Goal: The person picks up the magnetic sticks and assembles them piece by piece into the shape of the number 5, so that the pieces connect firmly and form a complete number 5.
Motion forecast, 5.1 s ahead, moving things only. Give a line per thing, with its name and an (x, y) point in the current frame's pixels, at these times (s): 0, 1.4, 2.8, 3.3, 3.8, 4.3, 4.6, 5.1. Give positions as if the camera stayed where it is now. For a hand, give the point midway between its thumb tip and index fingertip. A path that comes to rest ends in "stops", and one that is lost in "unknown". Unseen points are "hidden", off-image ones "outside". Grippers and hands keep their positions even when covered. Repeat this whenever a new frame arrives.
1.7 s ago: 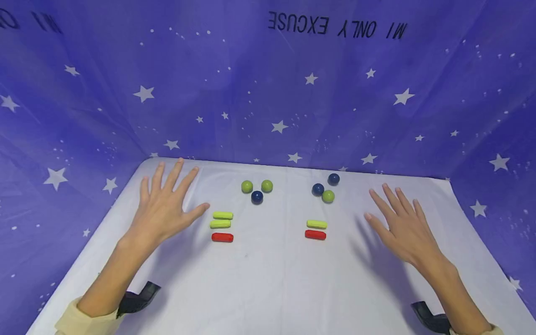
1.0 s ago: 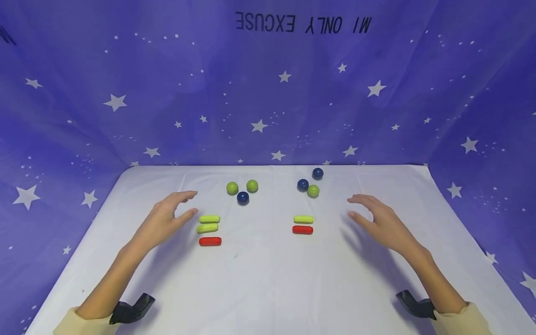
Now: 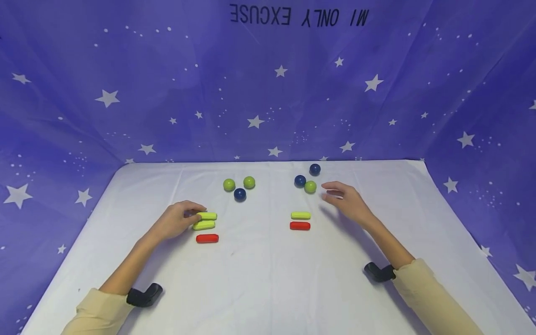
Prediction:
yellow-green magnetic stick: (207, 216) (213, 210) (236, 205) (242, 203) (249, 203) (257, 202) (260, 203) (262, 203)
green magnetic ball: (310, 187) (310, 189) (290, 199) (286, 201) (281, 203) (278, 204) stops
left hand: (200, 214) (207, 211) (231, 207) (237, 205) (244, 205) (253, 204) stops
right hand: (322, 192) (310, 189) (289, 198) (285, 202) (281, 203) (278, 204) stops

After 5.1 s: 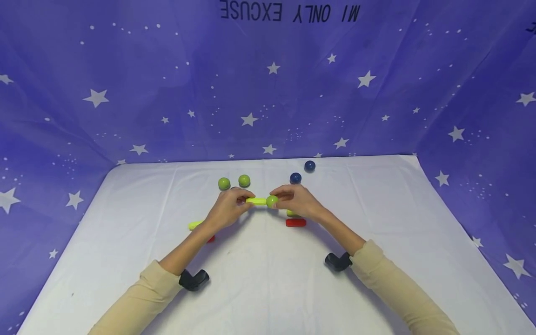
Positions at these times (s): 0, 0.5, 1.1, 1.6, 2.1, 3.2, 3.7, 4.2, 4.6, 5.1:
yellow-green magnetic stick: (195, 224) (195, 224) (195, 224) (195, 224) (195, 224) (195, 224) (195, 224) (210, 218) (234, 211) (242, 213)
left hand: (252, 202) (232, 191) (235, 192) (240, 195) (243, 196) (239, 196) (205, 213) (208, 219) (230, 211) (239, 213)

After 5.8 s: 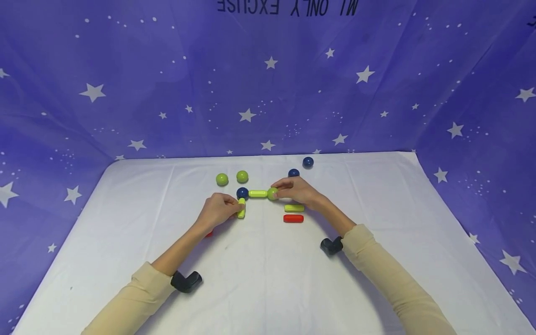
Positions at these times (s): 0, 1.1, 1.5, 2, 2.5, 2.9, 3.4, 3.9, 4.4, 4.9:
blue magnetic ball: (294, 174) (294, 174) (293, 174) (281, 185) (247, 223) (243, 224) stops
left hand: (239, 208) (238, 192) stops
right hand: (271, 192) (280, 185) (293, 172) (279, 186) (245, 223) (241, 225) (240, 223) (241, 223) (273, 207) (295, 208)

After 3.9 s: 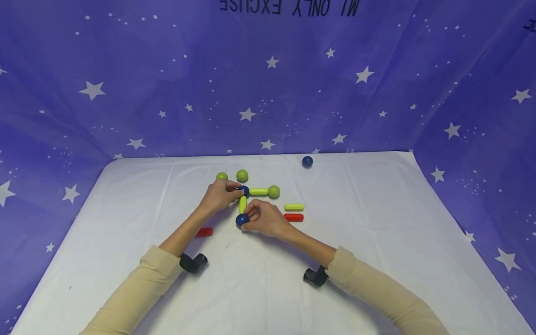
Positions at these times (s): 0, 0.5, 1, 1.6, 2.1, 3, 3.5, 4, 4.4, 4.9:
yellow-green magnetic stick: (294, 207) (294, 207) (294, 207) (276, 211) (261, 220) stops
blue magnetic ball: (307, 162) (307, 162) (307, 162) (307, 162) (307, 162) (307, 162) (307, 162) (307, 162) (304, 165) (283, 199)
left hand: (239, 191) (240, 190) (239, 190) (240, 190) (239, 190) (240, 214) (240, 221) stops
right hand: (241, 222) (273, 206) (295, 207) (277, 212) (260, 220) (258, 222) (279, 191) (307, 160) (303, 164) (280, 200)

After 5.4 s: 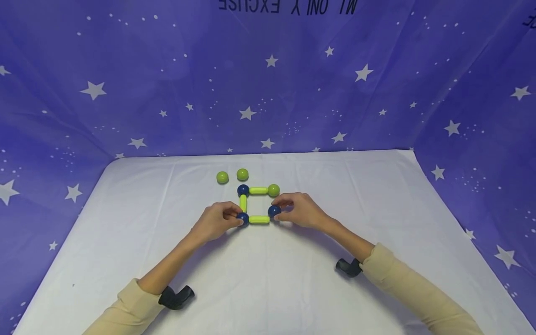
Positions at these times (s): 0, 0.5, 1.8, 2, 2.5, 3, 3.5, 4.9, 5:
red magnetic stick: (292, 215) (292, 215) (291, 221) (289, 228) (280, 232) stops
left hand: (241, 219) (239, 218) (238, 217) (238, 217) (240, 217) (243, 217) (244, 217) (203, 193) (207, 185)
right hand: (272, 213) (272, 217) (290, 224) (286, 228) (278, 232) (281, 233) (283, 228) (276, 215) (276, 215)

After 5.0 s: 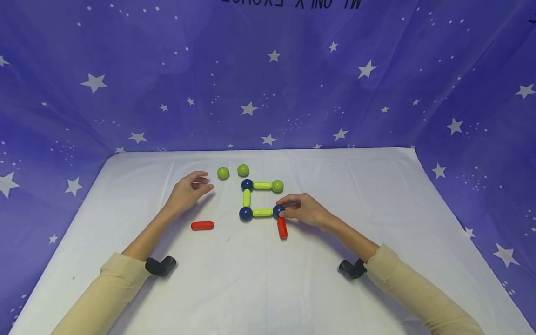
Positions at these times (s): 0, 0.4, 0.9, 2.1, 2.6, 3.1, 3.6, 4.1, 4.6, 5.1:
green magnetic ball: (223, 173) (223, 173) (251, 213) (284, 244) stops
red magnetic stick: (202, 225) (202, 225) (202, 225) (202, 225) (202, 225) (202, 225) (202, 225) (240, 236) (267, 247) (267, 247)
left hand: (208, 181) (219, 172) (248, 215) (282, 249) (282, 249) (260, 242) (198, 228) (235, 238) (263, 251) (244, 199)
right hand: (277, 211) (277, 211) (277, 211) (277, 210) (286, 226) (286, 244) stops

